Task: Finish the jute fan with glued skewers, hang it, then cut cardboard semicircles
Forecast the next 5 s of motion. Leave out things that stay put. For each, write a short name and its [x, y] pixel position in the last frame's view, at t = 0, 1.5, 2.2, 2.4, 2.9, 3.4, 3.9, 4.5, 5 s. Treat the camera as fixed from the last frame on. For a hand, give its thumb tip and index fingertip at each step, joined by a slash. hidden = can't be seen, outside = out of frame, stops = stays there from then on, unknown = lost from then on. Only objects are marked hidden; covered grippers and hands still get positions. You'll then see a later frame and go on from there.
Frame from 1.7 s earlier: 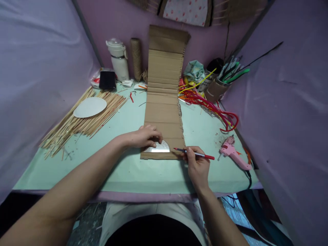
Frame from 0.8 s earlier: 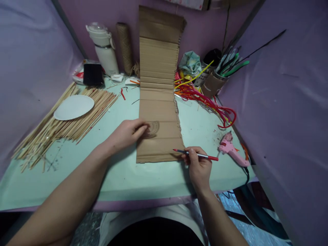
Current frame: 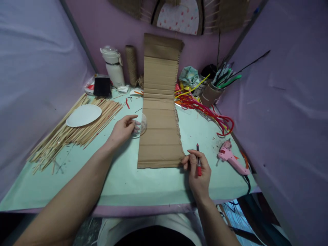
long corrugated cardboard strip: [160, 104] [156, 114] [159, 115] [158, 113] [153, 114] stops
clear plastic protractor: [139, 126] [193, 129] stops
red pen: [198, 160] [179, 124] [185, 124] [191, 124] [179, 125] stops
red and yellow scissors: hidden hidden hidden hidden hidden hidden hidden [203, 88] [210, 115]
left hand: [136, 126]/[139, 117] [143, 121]/[139, 113] [149, 124]/[146, 115] [145, 123]/[144, 114] [140, 124]/[140, 114] stops
right hand: [192, 154]/[188, 152] [171, 127]/[172, 123] [178, 126]/[177, 120] [189, 128]/[183, 121] [192, 125]/[185, 115] [189, 108]/[191, 104] [190, 105]/[191, 101] [200, 87]/[202, 85] [231, 106]/[214, 111]

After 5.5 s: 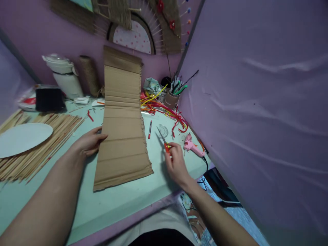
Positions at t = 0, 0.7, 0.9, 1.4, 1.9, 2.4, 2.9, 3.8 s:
red and yellow scissors: [165, 143] [164, 151] stops
right hand: [168, 151]/[165, 153] [194, 152]/[191, 151] [191, 151]/[188, 151] [196, 152]/[192, 149] [192, 147]/[190, 149] [199, 145]/[196, 145] [176, 117]/[177, 115] [182, 102]/[182, 101]

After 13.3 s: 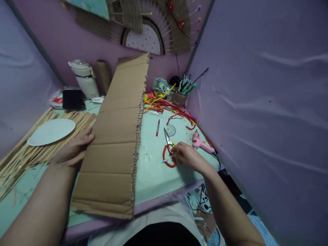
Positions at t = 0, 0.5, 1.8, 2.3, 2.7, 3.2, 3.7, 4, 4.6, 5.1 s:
long corrugated cardboard strip: [119, 126] hidden [137, 118] [137, 118] [137, 118] [137, 118] [126, 134] [126, 134] [124, 137] [118, 141]
red and yellow scissors: [170, 148] [170, 148] [170, 148] [170, 148] [170, 148] [170, 147] [171, 149] [162, 159] [151, 162] [164, 162]
bunch of red pipe cleaners: [174, 110] [174, 110] hidden [183, 111] [179, 111] stops
thin white strip: [169, 159] [204, 162] [227, 213] hidden hidden hidden hidden hidden hidden hidden
right hand: [176, 153]/[172, 152] [200, 154]/[199, 157] [220, 192]/[219, 198] unknown

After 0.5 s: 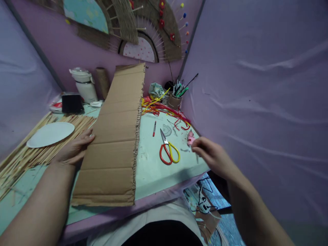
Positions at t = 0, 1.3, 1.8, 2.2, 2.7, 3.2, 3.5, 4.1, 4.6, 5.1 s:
long corrugated cardboard strip: hidden [135, 118] [135, 118] [135, 118] [135, 118] [124, 135] [124, 135] [122, 136] [118, 137] hidden
red and yellow scissors: [167, 147] [167, 147] [167, 147] [167, 147] [167, 147] [167, 149] [158, 157] [148, 161] [160, 159] [184, 144]
bunch of red pipe cleaners: [171, 113] hidden [178, 113] [174, 113] [175, 116] stops
thin white strip: [197, 156] [220, 203] hidden hidden hidden hidden hidden hidden hidden hidden
right hand: [192, 148]/[191, 151] [212, 182]/[210, 188] unknown

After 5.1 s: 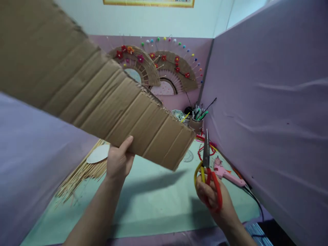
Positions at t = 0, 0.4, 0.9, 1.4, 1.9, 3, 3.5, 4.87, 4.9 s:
long corrugated cardboard strip: [92, 92] [114, 129] [116, 132] [117, 133] [117, 135] [122, 141] [120, 142] [108, 139] [107, 139]
red and yellow scissors: [207, 173] [189, 182] [180, 173] [178, 171] [179, 172] [182, 168] [181, 167] [165, 151] [165, 151]
left hand: [133, 136]/[128, 130] [148, 137]/[145, 134] [143, 137]/[139, 133] [141, 140]/[138, 136] [142, 141]/[139, 138] [146, 146]/[144, 145] [145, 150]/[143, 145] [135, 142]/[134, 139] [135, 143]/[134, 139]
right hand: [196, 180]/[200, 178] [196, 189]/[181, 180] [184, 173]/[175, 171] [182, 172]/[173, 169] [181, 168]/[174, 173] [181, 163]/[184, 175] [181, 160]/[178, 173] [170, 141]/[160, 154] [170, 142]/[161, 154]

